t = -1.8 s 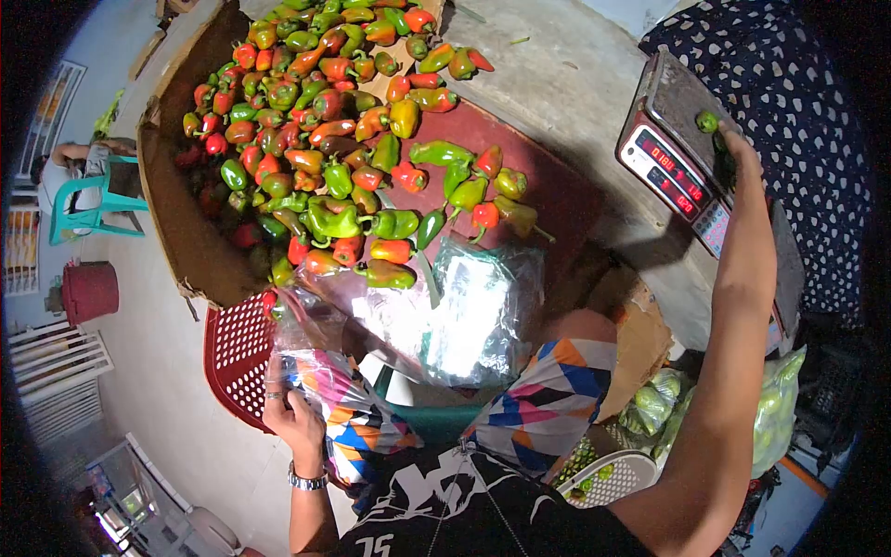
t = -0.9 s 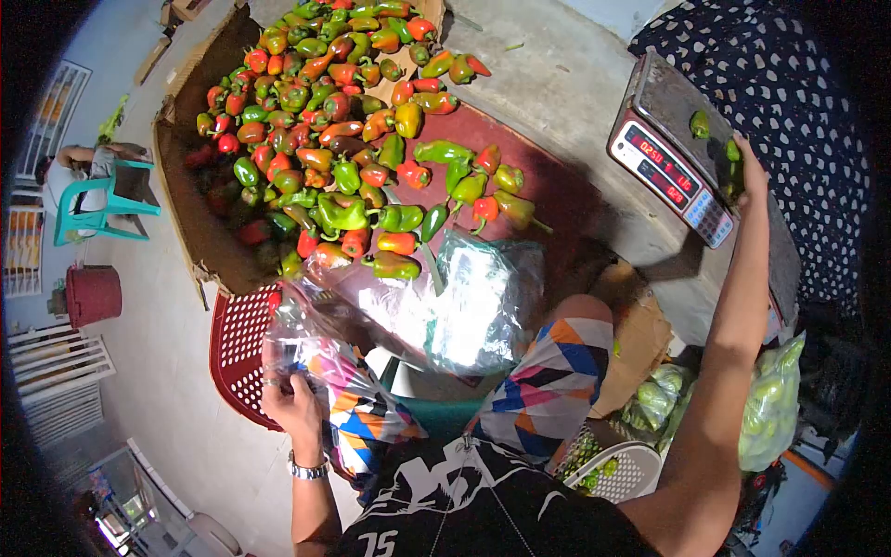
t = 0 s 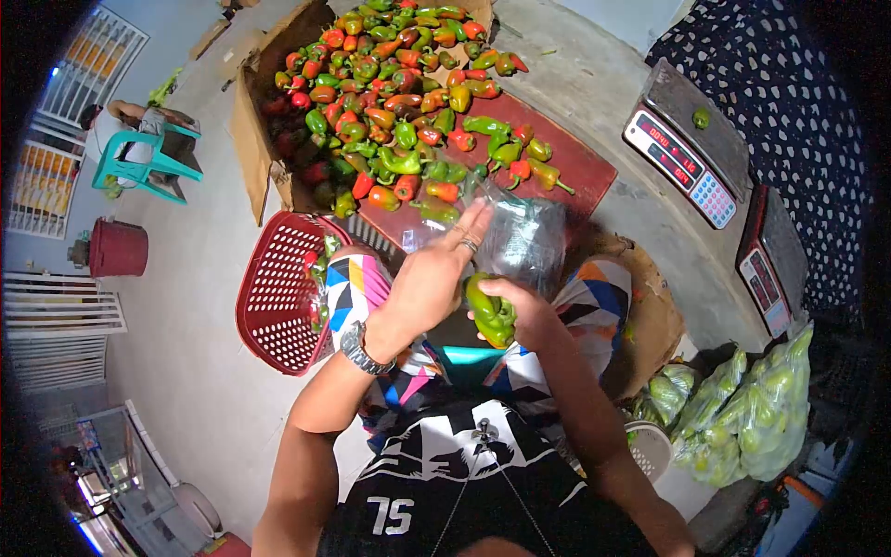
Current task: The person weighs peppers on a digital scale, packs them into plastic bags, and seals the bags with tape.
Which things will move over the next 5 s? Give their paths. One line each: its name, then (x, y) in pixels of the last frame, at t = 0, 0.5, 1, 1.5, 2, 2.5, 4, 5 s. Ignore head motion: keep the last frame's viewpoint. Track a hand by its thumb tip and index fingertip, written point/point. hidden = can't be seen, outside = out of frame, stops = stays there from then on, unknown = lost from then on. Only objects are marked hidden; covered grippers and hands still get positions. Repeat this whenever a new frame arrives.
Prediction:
clear plastic bag: (452, 223) (448, 244) (445, 241) (439, 244) (442, 250) (493, 221) (453, 178) (467, 195)
handful of green peppers: (490, 311) (483, 290) (501, 284) (493, 287) (512, 270) (489, 135) (439, 230) hidden
long green pepper: (702, 118) (702, 118) (702, 118) (702, 118) (702, 118) (702, 118) (702, 118) (518, 191)
left hand: (452, 277)/(488, 208) (463, 307)/(492, 257) (466, 317)/(504, 263) (465, 314)/(504, 255) (488, 304)/(532, 234) (459, 166)/(484, 133) (406, 181)/(427, 91) (432, 226)/(456, 122)
right hand: (485, 280)/(470, 291) (498, 253)/(471, 257) (524, 256)/(494, 254) (511, 266)/(493, 254) (520, 250)/(517, 224) (489, 83)/(486, 112) (523, 199)/(523, 159) (555, 201)/(534, 182)

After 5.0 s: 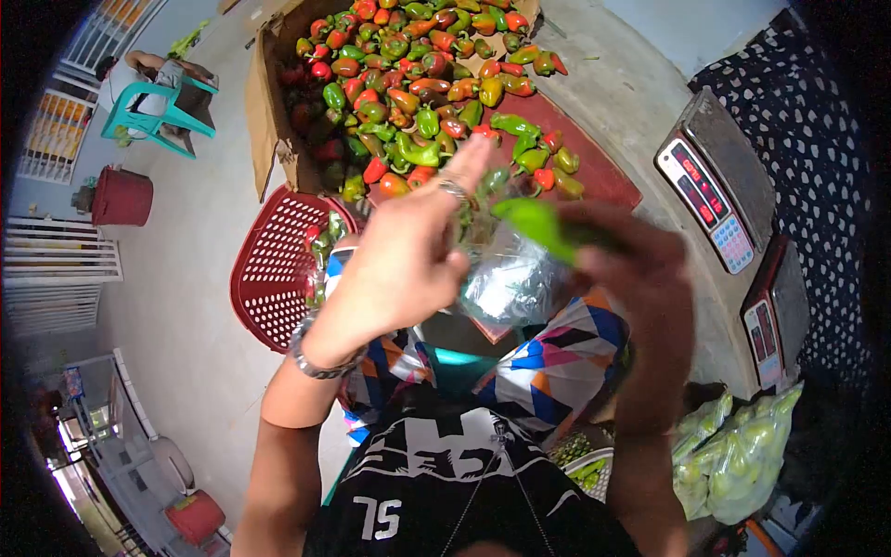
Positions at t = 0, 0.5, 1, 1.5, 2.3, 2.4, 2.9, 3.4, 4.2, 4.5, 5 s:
clear plastic bag: (487, 223) (475, 291) (452, 298) (469, 270) (454, 315) (457, 316) (466, 343) (462, 338) (439, 339) (427, 322) (509, 249)
handful of green peppers: hidden hidden (435, 339) (418, 281) (454, 330) (459, 336) (479, 363) (480, 348) (444, 336) (425, 319) (517, 247)
long green pepper: (546, 228) (509, 277) (465, 331) (420, 385) (412, 402) (422, 399) (420, 425) (427, 397) (419, 383) (411, 361) hidden
left hand: (443, 248)/(489, 136) (470, 265)/(504, 173) (435, 278)/(474, 154) (385, 275)/(423, 143) (479, 332)/(485, 287) (484, 306)/(492, 261) (495, 316)/(503, 311) (464, 279)/(470, 304) (449, 317)/(447, 324) (436, 308)/(438, 300) (508, 221)/(512, 212)
right hand: (586, 254)/(566, 222) (449, 255)/(446, 235) (552, 337)/(599, 185) (491, 193)/(462, 194) (424, 179)/(449, 247) (393, 207)/(413, 249) (439, 184)/(476, 243) (577, 120)/(583, 196) (464, 335)/(475, 307) (471, 304)/(481, 298) (488, 303)/(463, 322)

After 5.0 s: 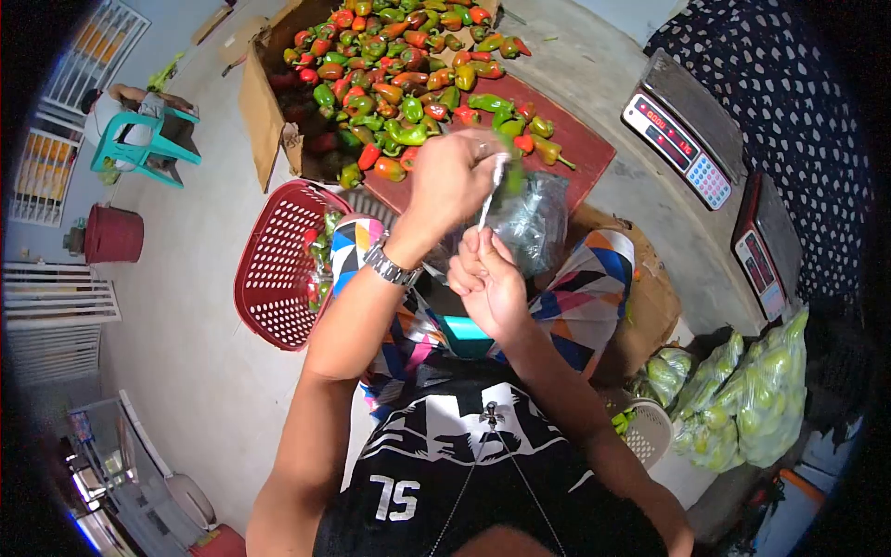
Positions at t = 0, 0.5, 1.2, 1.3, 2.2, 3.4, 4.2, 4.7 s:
clear plastic bag: (504, 178) (509, 191) (584, 167) (641, 278) (494, 187) (470, 269) (475, 285) (470, 262)
handful of green peppers: (511, 175) (515, 189) (584, 156) (657, 267) (502, 194) (463, 268) (465, 276) (470, 257)
long green pepper: hidden hidden hidden hidden (494, 171) (479, 277) (480, 293) hidden
left hand: (499, 157)/(501, 151) (496, 187)/(499, 181) (566, 198)/(574, 192) (566, 248)/(567, 248) (482, 209)/(482, 200) (475, 236)/(480, 232) (474, 266)/(473, 259) (467, 268)/(470, 262)
right hand: (493, 228)/(474, 249) (515, 211)/(509, 232) (523, 232)/(516, 231) (501, 264)/(513, 249) (506, 220)/(486, 229) (495, 250)/(490, 237) (486, 253)/(486, 271) (492, 264)/(490, 255)

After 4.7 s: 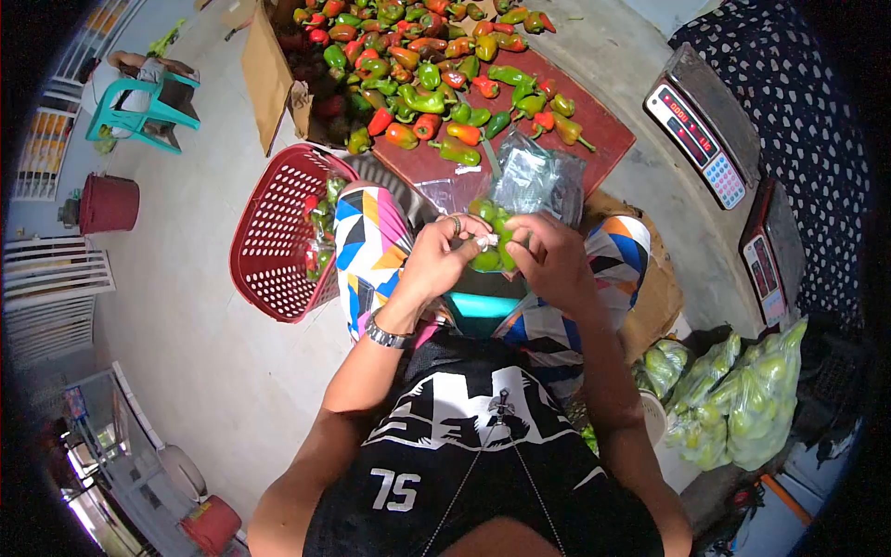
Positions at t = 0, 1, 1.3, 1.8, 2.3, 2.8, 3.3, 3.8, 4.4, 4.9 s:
clear plastic bag: (489, 240) (489, 246) (486, 251) (493, 254) (501, 210) (496, 205) (493, 202) (492, 201) (494, 230) (503, 234)
handful of green peppers: (489, 234) (489, 241) (484, 247) (491, 255) (506, 216) (496, 199) (493, 199) (495, 196) (494, 224) (502, 232)
left hand: (483, 244)/(487, 239) (480, 235)/(484, 226) (478, 240)/(482, 230) (475, 224)/(478, 216) (488, 215)/(489, 207) (487, 217)/(487, 212) (488, 212)/(489, 212) (482, 210)/(486, 208) (490, 218)/(495, 203) (501, 224)/(497, 208)
right hand: (513, 243)/(511, 233) (505, 233)/(503, 216) (495, 237)/(497, 229) (489, 236)/(493, 225) (494, 220)/(501, 209) (498, 218)/(500, 212) (493, 215)/(497, 209) (488, 218)/(493, 214) (497, 210)/(502, 206) (519, 194)/(524, 188)

